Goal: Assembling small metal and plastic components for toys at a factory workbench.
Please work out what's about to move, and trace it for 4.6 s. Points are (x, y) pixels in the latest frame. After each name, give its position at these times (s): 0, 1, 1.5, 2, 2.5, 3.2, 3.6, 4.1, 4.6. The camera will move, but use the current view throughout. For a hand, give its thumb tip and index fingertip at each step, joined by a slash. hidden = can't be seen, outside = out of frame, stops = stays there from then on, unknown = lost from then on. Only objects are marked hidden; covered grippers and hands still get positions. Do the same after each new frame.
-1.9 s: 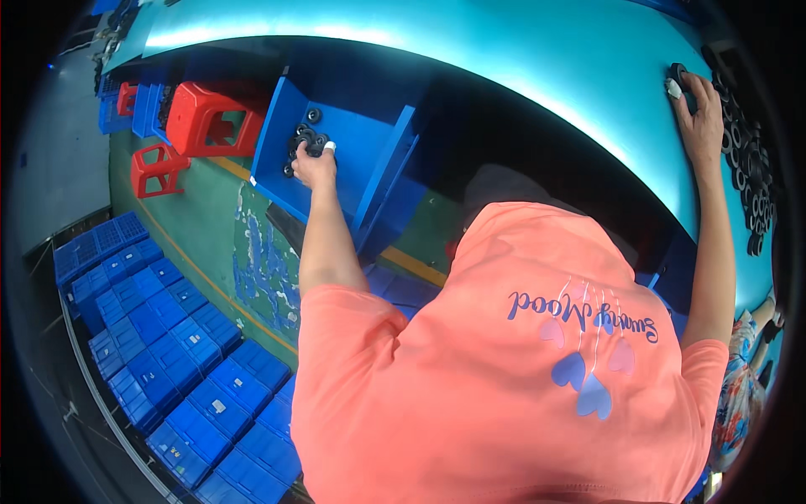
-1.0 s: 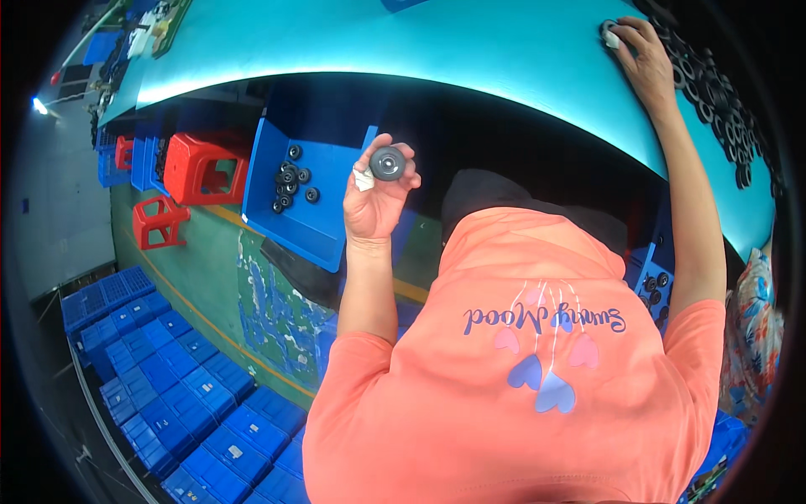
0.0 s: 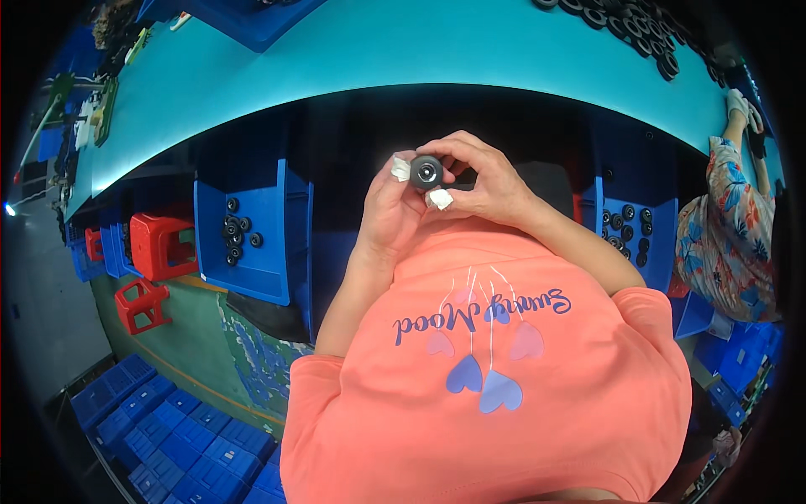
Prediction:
black toy wheel with chrome hub: (426, 171) (434, 182) (429, 190) (426, 193) (428, 188) (431, 190) (427, 193) stops
left hand: (398, 155)/(424, 154) (416, 174)/(425, 173) (409, 174)/(428, 180) (401, 175)/(420, 179) (400, 170)/(421, 176) (431, 200)/(422, 169) (432, 200)/(418, 172) (433, 203)/(418, 174) (441, 208)/(423, 175)
right hand: (435, 197)/(423, 156) (441, 185)/(433, 173) (438, 186)/(429, 181) (439, 190)/(427, 181) (439, 183)/(428, 178) (438, 182)/(425, 180) (434, 186)/(421, 188) (435, 176)/(424, 187) (433, 183)/(429, 191)

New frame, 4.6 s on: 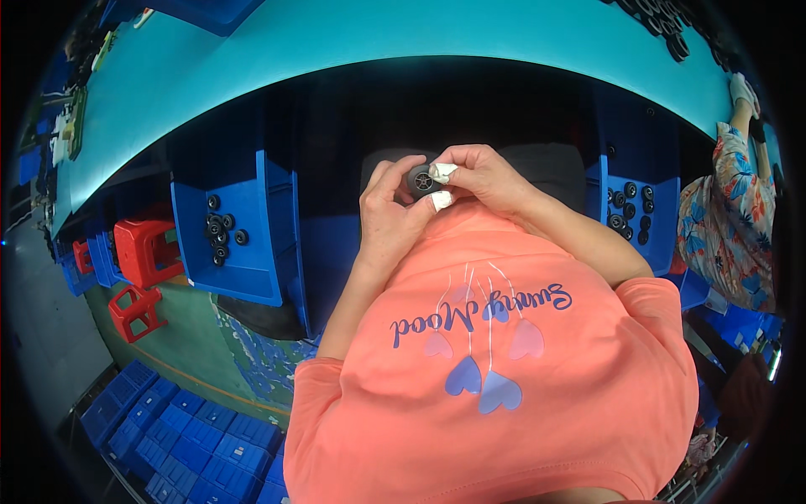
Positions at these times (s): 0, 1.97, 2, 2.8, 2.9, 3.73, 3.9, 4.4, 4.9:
black toy wheel with chrome hub: (422, 180) (243, 212) stops
left hand: (446, 198)/(423, 161) (386, 93)/(387, 83) (400, 83)/(403, 73) outside outside outside outside outside outside
right hand: (436, 169)/(430, 178) outside outside outside outside outside outside outside outside

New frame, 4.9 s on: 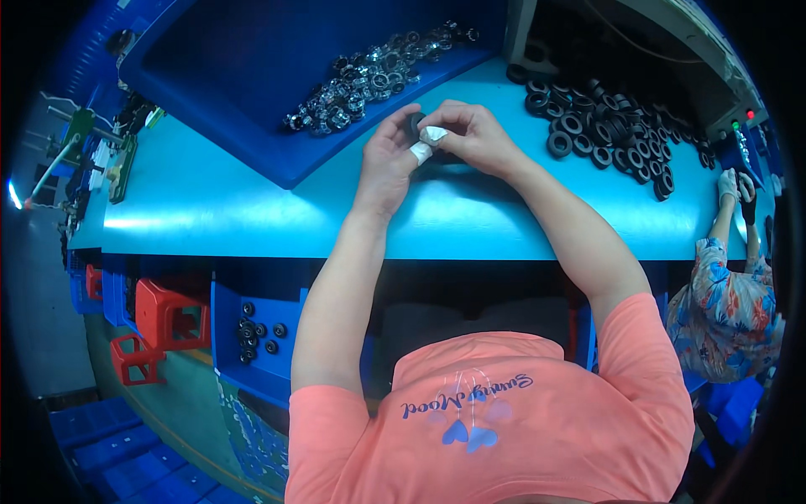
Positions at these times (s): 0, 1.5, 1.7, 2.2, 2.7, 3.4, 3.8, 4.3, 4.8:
black rubber toy tire: (417, 127) (412, 120) (409, 120) (408, 121) (408, 124) (417, 125) (422, 127) (418, 123) (435, 125)
chrome wheel hub: hidden hidden hidden hidden (418, 77) (440, 117) (439, 124) (450, 122) (448, 134)
left hand: (430, 143)/(417, 109) (426, 141)/(403, 107) (424, 139)/(404, 106) (422, 138)/(401, 106) (426, 141)/(402, 108) (433, 144)/(412, 112) (440, 148)/(420, 109) (432, 143)/(416, 107) (440, 143)/(432, 120)
right hand: (427, 138)/(419, 131) (434, 123)/(420, 115) (433, 126)/(421, 113) (429, 127)/(418, 120) (415, 84)/(424, 69) (442, 133)/(440, 109) (443, 135)/(437, 117) (453, 123)/(437, 114) (442, 137)/(438, 136)

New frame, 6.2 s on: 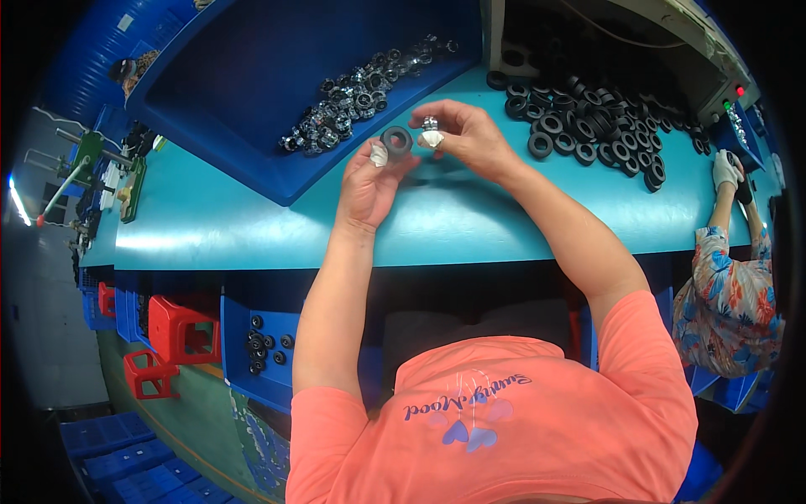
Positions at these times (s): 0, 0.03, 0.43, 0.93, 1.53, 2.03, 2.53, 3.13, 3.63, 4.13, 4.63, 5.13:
black rubber toy tire: (397, 141) (396, 141) (402, 142) (402, 143) (403, 145) (398, 148) (403, 142) (411, 145) stops
chrome wheel hub: (429, 125) (427, 124) (411, 143) hidden hidden hidden (403, 142) (414, 145) stops
left hand: (382, 147)/(391, 143) (382, 146)/(392, 142) (393, 147)/(401, 138) (410, 149)/(411, 134) (409, 147)/(410, 134) (401, 148)/(406, 135) (414, 153)/(400, 121) (420, 162)/(412, 127) (420, 164)/(415, 127) (427, 163)/(414, 132) (432, 168)/(417, 137) (432, 163)/(420, 131)
right hand: (426, 138)/(413, 113) (424, 140)/(410, 114) (417, 156)/(409, 131) (420, 158)/(410, 139) (419, 152)/(416, 144) (418, 160)/(411, 150) (418, 147)/(411, 142) (421, 147)/(418, 141) (418, 148)/(419, 142) (428, 141)/(417, 133) (427, 156)/(416, 133) (429, 144)/(413, 130)

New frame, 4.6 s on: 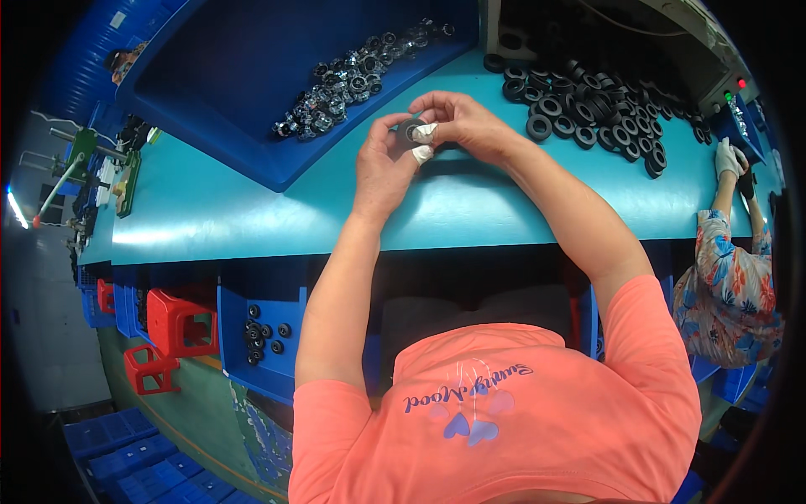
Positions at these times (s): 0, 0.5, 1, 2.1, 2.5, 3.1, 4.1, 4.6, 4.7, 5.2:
black rubber toy tire: (411, 131) (408, 127) (277, 282) (292, 324) stops
chrome wheel hub: (412, 131) (409, 127) (277, 281) (292, 324) stops
blue plastic bin of wheels: (262, 330) (262, 330) (262, 330) (262, 330) (293, 367) (293, 363) (290, 351) (283, 343) stops
left hand: (428, 149)/(413, 119) (428, 145)/(416, 112) (296, 287)/(284, 278) (342, 368)/(342, 357) (341, 371)/(341, 357) (336, 393)/(334, 372) (341, 396)/(341, 375) (356, 389)/(363, 381) (350, 391)/(353, 383) (301, 347)/(296, 339)
right hand: (423, 138)/(412, 115) (425, 125)/(408, 111) (433, 163)/(425, 151) (424, 185)/(420, 172) stops

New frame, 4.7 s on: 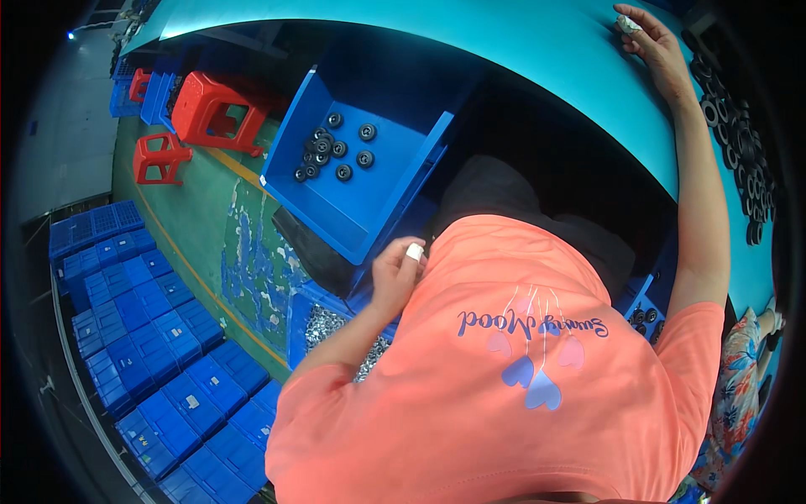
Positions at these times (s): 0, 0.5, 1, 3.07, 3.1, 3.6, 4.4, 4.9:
black toy wheel with chrome hub: hidden hidden hidden (668, 24) (671, 25) (679, 27) (703, 29) (450, 33)
left hand: (405, 243)/(411, 236) (359, 165)/(355, 153) (358, 163)/(357, 154) (671, 37)/(658, 7) (674, 39)/(660, 8) (681, 40)/(672, 8) unknown

